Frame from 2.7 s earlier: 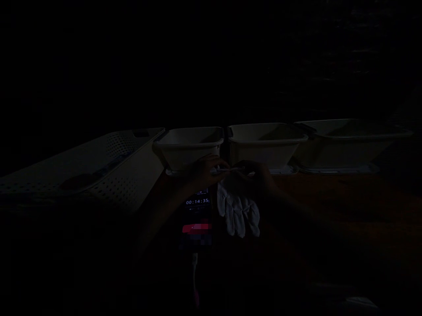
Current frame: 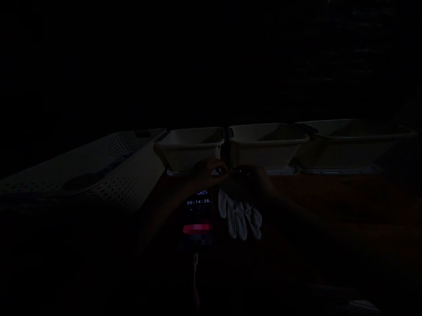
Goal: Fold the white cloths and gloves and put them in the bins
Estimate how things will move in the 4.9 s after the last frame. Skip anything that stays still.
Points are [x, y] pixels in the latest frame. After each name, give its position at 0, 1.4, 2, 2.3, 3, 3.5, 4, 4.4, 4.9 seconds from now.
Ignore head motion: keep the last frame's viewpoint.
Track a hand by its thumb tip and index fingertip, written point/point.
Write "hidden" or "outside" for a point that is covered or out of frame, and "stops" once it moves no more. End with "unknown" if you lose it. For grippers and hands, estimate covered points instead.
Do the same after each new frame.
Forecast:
right hand: [236, 178]/[233, 174] [238, 176]/[235, 171] [236, 178]/[232, 171] [237, 178]/[234, 174] [240, 175]/[236, 170] [243, 173]/[240, 171] stops

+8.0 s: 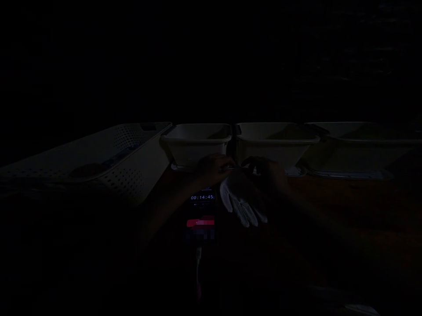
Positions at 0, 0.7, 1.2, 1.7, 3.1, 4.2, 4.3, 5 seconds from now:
right hand: [249, 174]/[244, 167] [247, 176]/[242, 171] [245, 177]/[240, 171] [247, 175]/[241, 169] [243, 178]/[238, 177] [244, 176]/[241, 177] stops

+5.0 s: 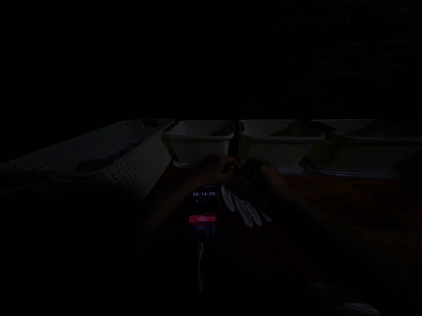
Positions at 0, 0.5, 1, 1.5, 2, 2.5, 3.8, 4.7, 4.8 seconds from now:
left hand: [233, 171]/[237, 167] [229, 174]/[236, 170] [228, 174]/[236, 171] [232, 171]/[238, 167] [230, 172]/[236, 171] [231, 172]/[236, 168] [232, 171]/[238, 171] [229, 173]/[236, 173] [229, 174]/[234, 175]

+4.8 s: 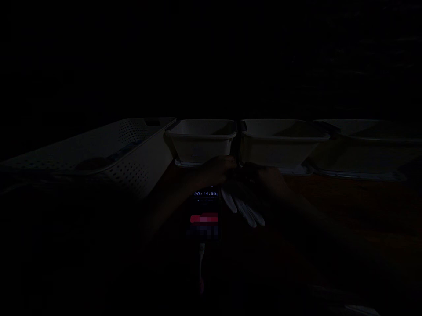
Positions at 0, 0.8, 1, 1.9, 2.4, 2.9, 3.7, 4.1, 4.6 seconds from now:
left hand: [231, 174]/[236, 175] [237, 169]/[239, 169] [235, 168]/[239, 168] [230, 170]/[238, 169] [233, 169]/[239, 168] [234, 166]/[239, 167] [232, 168]/[241, 166] [233, 170]/[243, 167] [230, 170]/[245, 166]

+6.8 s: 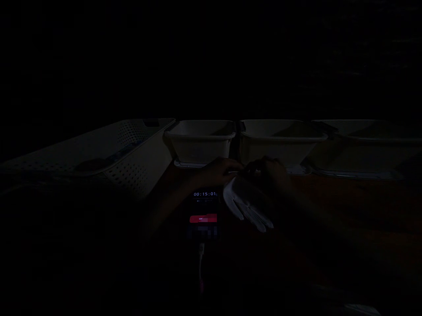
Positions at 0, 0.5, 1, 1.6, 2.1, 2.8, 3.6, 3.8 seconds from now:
left hand: [239, 175]/[247, 172] [233, 172]/[244, 171] [231, 172]/[242, 173] [235, 171]/[240, 169] [234, 166]/[233, 165] [237, 167]/[235, 163] [236, 169]/[242, 165] [237, 169]/[245, 164]

